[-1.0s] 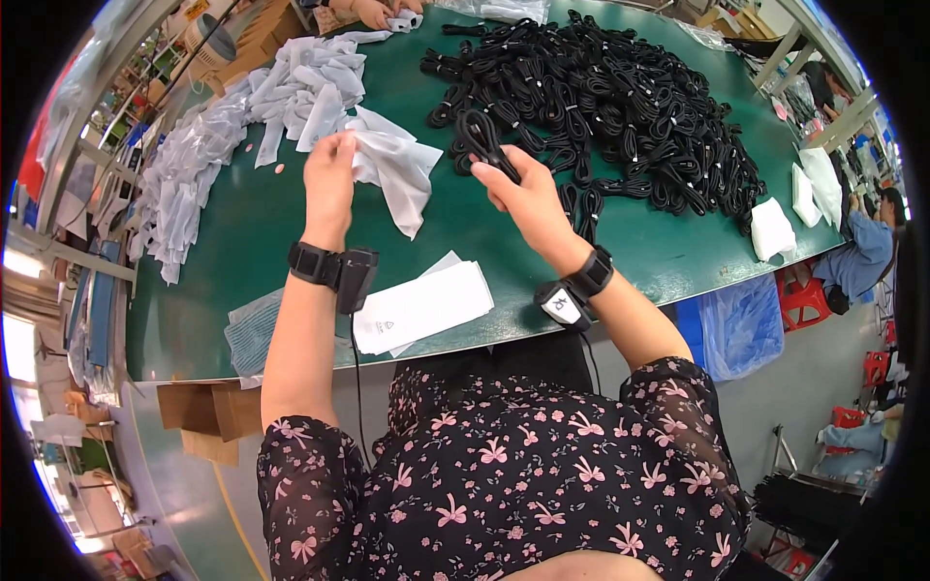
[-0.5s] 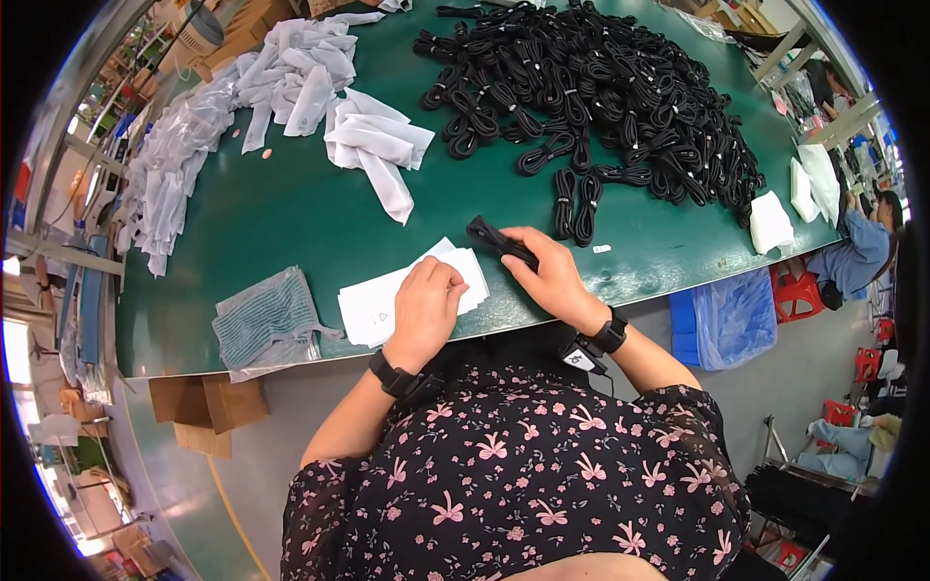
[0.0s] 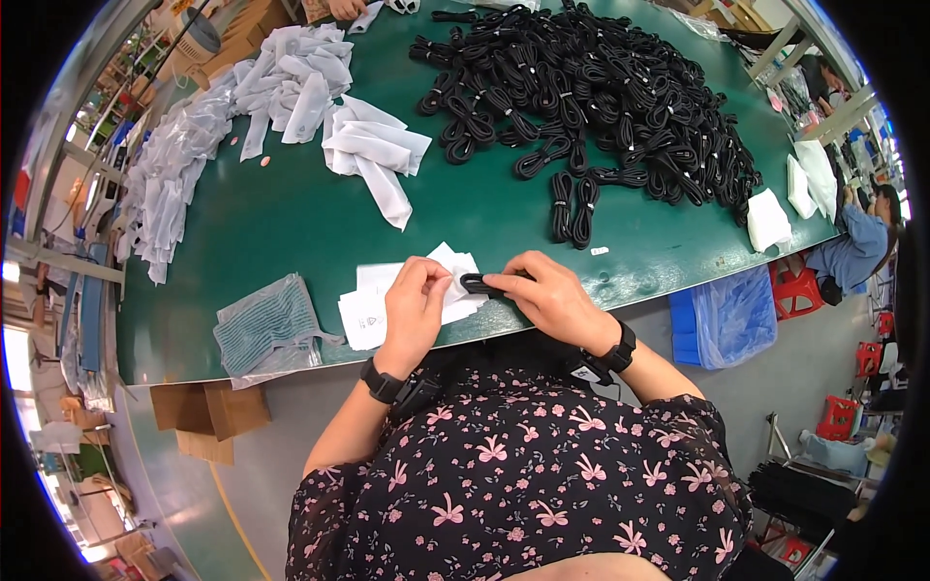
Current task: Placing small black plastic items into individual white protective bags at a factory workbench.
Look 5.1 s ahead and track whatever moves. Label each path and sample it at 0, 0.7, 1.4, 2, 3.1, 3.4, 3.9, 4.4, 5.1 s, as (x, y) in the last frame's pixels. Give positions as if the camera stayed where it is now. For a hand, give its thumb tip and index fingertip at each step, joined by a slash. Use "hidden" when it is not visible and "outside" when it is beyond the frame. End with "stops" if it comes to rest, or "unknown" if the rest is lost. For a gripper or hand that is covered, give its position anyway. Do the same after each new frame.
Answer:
coiled black cable: (482, 283) (467, 247) hidden hidden hidden hidden hidden hidden hidden
coiled black cable: (559, 206) (559, 206) (556, 208) (554, 222) (482, 289) (479, 310) (479, 271) hidden hidden
coiled black cable: (584, 212) (584, 212) (584, 212) (584, 212) (584, 212) (584, 212) (584, 212) (606, 207) (510, 255)
white protective bag: (400, 285) (440, 269) (386, 162) (386, 162) (386, 162) (386, 162) (386, 162) hidden hidden
white protective bag: hidden (420, 299) (420, 299) (420, 299) (402, 288) (427, 285) (416, 293) (390, 162) (390, 162)
white protective bag: hidden hidden hidden hidden hidden hidden hidden (439, 282) (402, 299)
left hand: (448, 282)/(444, 277) (443, 233)/(441, 234) (292, 325)/(284, 314) (302, 301)/(300, 300) (444, 290)/(440, 288) (444, 302)/(443, 300) (422, 234)/(420, 239) (437, 245)/(436, 225) (457, 288)/(451, 285)
right hand: (512, 293)/(494, 274) (501, 261)/(491, 240) (567, 234)/(561, 215) (566, 237)/(566, 215) (505, 295)/(490, 275) (478, 297)/(473, 300) (458, 281)/(464, 256) (585, 230)/(602, 215) (515, 271)/(504, 245)

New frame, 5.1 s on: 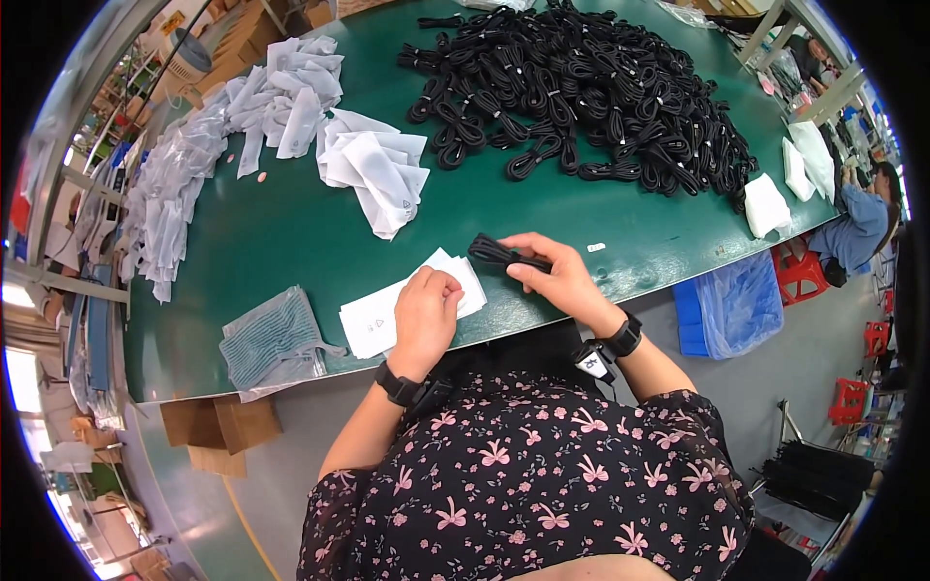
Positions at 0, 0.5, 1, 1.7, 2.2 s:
coiled black cable: (506, 257) (479, 292) (492, 265) hidden hidden
coiled black cable: (532, 158) (532, 158) (532, 158) (526, 194) (494, 257)
white protective bag: (403, 306) (407, 288) (447, 292) (371, 181) (371, 181)
left hand: (457, 293)/(450, 290) (450, 293)/(445, 290) (453, 269)/(446, 264) (460, 293)/(453, 285) (453, 296)/(445, 294)
right hand: (512, 273)/(500, 248) (504, 296)/(483, 280) (479, 281)/(469, 254) (537, 204)/(533, 179) (502, 273)/(503, 243)

